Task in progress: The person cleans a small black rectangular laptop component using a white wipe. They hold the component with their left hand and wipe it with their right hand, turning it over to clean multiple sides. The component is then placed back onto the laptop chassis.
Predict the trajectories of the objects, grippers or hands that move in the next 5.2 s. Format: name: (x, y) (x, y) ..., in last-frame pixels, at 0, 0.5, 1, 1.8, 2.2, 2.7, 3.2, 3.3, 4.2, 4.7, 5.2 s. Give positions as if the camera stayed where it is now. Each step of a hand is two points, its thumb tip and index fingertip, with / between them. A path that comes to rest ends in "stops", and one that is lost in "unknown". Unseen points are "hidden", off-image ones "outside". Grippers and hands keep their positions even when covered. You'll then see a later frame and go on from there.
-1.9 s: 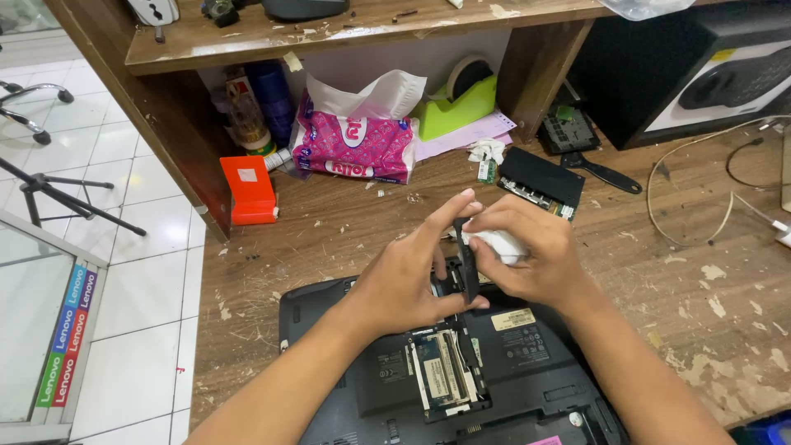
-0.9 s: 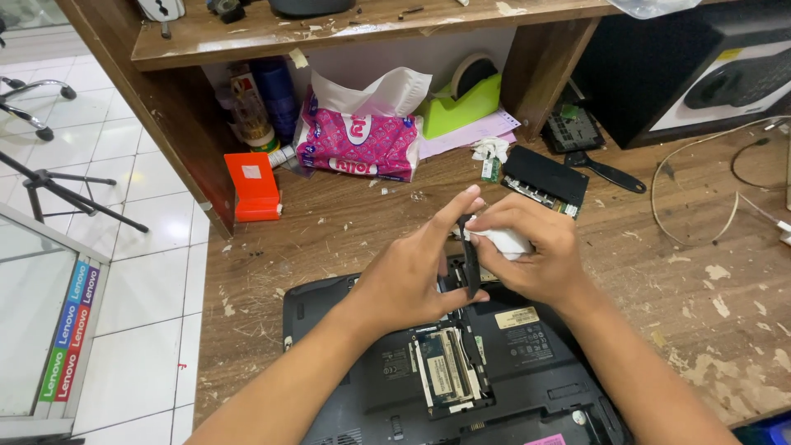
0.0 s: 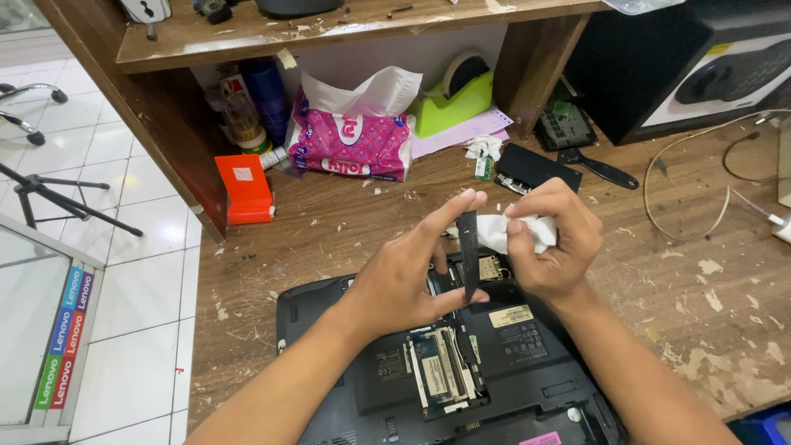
crumpled white wipe: (513, 232) (504, 243) (502, 243) (520, 201) (500, 236) (501, 240) (497, 232) (494, 232) (498, 241) (498, 241) (500, 227)
left hand: (484, 294)/(472, 187) (473, 291)/(469, 185) (467, 292)/(473, 184) (465, 288)/(464, 184) (466, 290)/(462, 181) (467, 286)/(461, 178) (465, 289)/(460, 181) (468, 287)/(462, 178) (466, 287)/(464, 177) (468, 288)/(464, 180) (474, 285)/(470, 180)
right hand: (510, 213)/(505, 213) (472, 221)/(466, 222) (468, 222)/(468, 228) (498, 187)/(500, 186) (467, 221)/(459, 218) (465, 225)/(463, 226) (471, 220)/(468, 217) (465, 220)/(461, 219) (468, 229)/(469, 231) (470, 227)/(475, 232) (475, 210)/(472, 208)

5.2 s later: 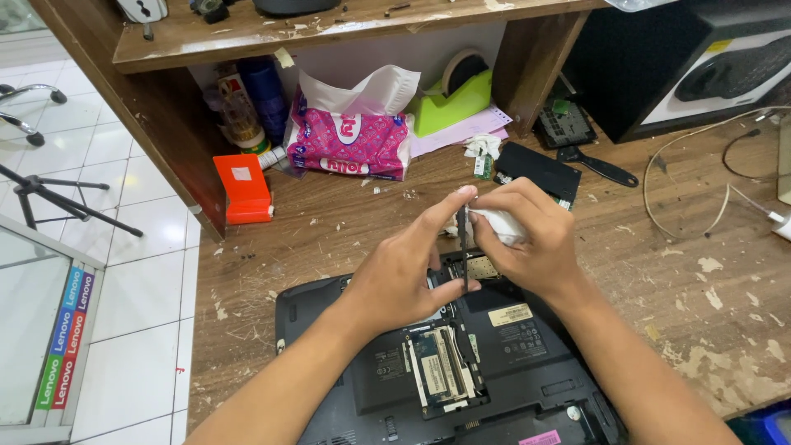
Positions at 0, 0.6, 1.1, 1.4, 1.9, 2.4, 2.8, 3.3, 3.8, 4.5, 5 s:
small black rectangular laptop cover: (465, 248) (465, 251) (463, 250) (462, 251) (462, 252) (460, 250) (455, 236) (447, 231) (456, 239) stops
crumpled white wipe: (498, 225) (499, 224) (499, 228) (499, 228) (496, 231) (494, 247) (491, 261) (486, 264) (493, 227) (498, 228) (496, 234)
left hand: (473, 284)/(469, 179) (471, 285)/(474, 192) (466, 286)/(470, 193) (464, 285)/(469, 191) (467, 288)/(469, 192) (464, 288)/(465, 194) (465, 281)/(455, 187) (450, 265)/(436, 180) (475, 281)/(457, 186) (482, 288)/(454, 189) (480, 283)/(449, 187)
right hand: (474, 208)/(470, 206) (477, 205)/(471, 203) (472, 212)/(466, 210) (472, 212)/(467, 210) (469, 217)/(463, 216) (467, 237)/(462, 238) (465, 256)/(462, 260) (461, 260)/(458, 265) (470, 213)/(463, 208) (469, 211)/(465, 209) (469, 223)/(466, 221)

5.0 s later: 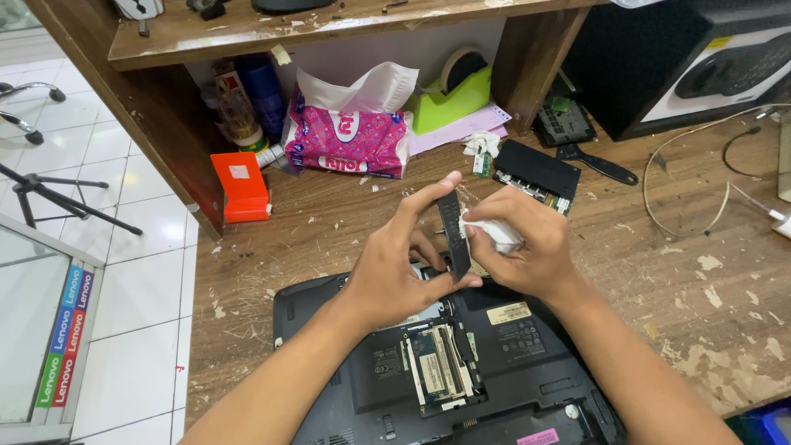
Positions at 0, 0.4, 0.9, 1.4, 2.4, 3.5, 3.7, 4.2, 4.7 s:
right hand: (468, 221)/(464, 220) (466, 222)/(463, 222) (461, 228)/(460, 228) (461, 226)/(462, 227) (465, 230)/(472, 235) (473, 218)/(467, 215) (461, 234)/(464, 233) (461, 218)/(458, 214) (460, 219)/(458, 219)

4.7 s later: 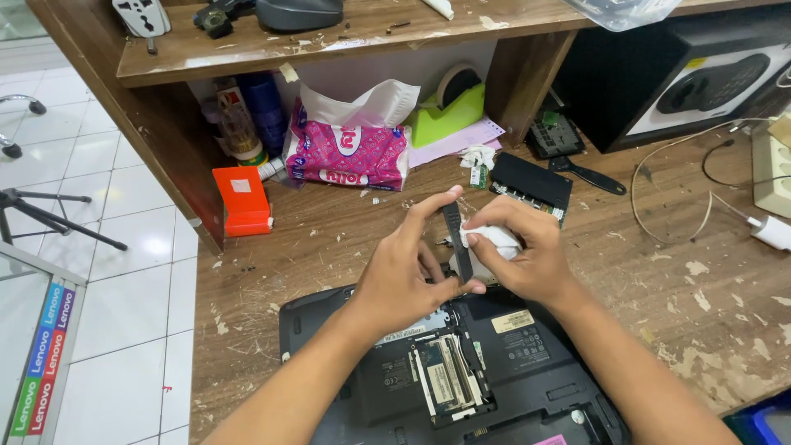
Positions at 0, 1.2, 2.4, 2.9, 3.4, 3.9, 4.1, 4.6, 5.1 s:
small black rectangular laptop cover: (459, 242) (451, 238) (446, 234) (444, 234) (426, 241) (423, 237) (424, 241) (436, 238) (440, 245)
crumpled white wipe: (494, 241) (488, 243) (484, 231) (479, 243) (470, 237) (473, 234) (470, 234) (475, 237) (484, 241)
left hand: (478, 288)/(451, 197) (476, 283)/(447, 193) (466, 278)/(440, 198) (455, 254)/(454, 202) (404, 223)/(457, 231) (392, 207)/(451, 208) (393, 209)/(452, 209) (416, 215)/(463, 201) (409, 207)/(477, 239)
right hand: (466, 229)/(464, 230) (459, 233)/(457, 235) (470, 228)/(459, 224) (460, 240)/(455, 239) (462, 240)/(452, 236) (467, 236)/(452, 239) (462, 242)/(447, 237) (459, 246)/(462, 221) (455, 237)/(456, 236)

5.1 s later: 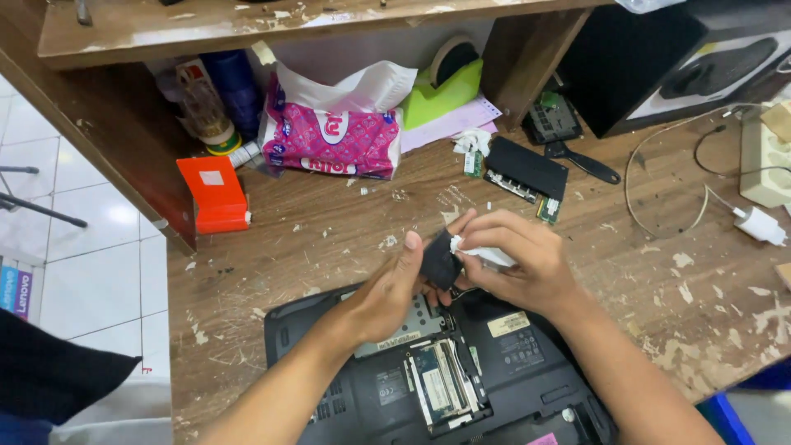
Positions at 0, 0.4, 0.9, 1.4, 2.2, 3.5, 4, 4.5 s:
small black rectangular laptop cover: (440, 260) (439, 259) (437, 255) (442, 259) (441, 259) (443, 255) (435, 243) (433, 242)
left hand: (408, 223)/(477, 249) (404, 225)/(468, 269) (398, 225)/(464, 221) (415, 232)/(464, 274) (414, 229)/(461, 284) (466, 288)/(455, 216) (472, 287)/(451, 213) (469, 282)/(446, 210)

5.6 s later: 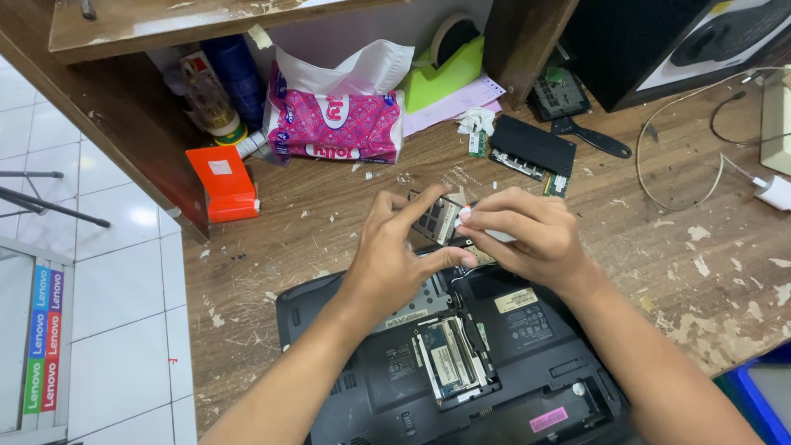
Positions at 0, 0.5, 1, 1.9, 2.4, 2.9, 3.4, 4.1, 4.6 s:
small black rectangular laptop cover: (436, 218) (433, 217) (429, 214) (437, 219) (455, 235) (458, 226) (460, 230) (459, 233) (462, 240)
crumpled white wipe: (491, 231) (490, 236) (487, 235) (494, 220) (498, 214) (504, 211) (502, 222) (499, 204) (493, 215)
left hand: (472, 257)/(447, 185) (472, 260)/(442, 186) (474, 257)/(433, 180) (461, 262)/(423, 160) (468, 285)/(460, 179) (480, 287)/(452, 176) (486, 294)/(438, 166) (483, 295)/(453, 174) (495, 305)/(465, 181)
right hand: (460, 221)/(460, 226) (460, 226)/(461, 231) (458, 227)/(460, 234) (462, 218)/(462, 205) (465, 213)/(472, 205) (473, 206)/(482, 201) (472, 212)/(484, 209) (483, 195)/(489, 182) (465, 206)/(470, 196)

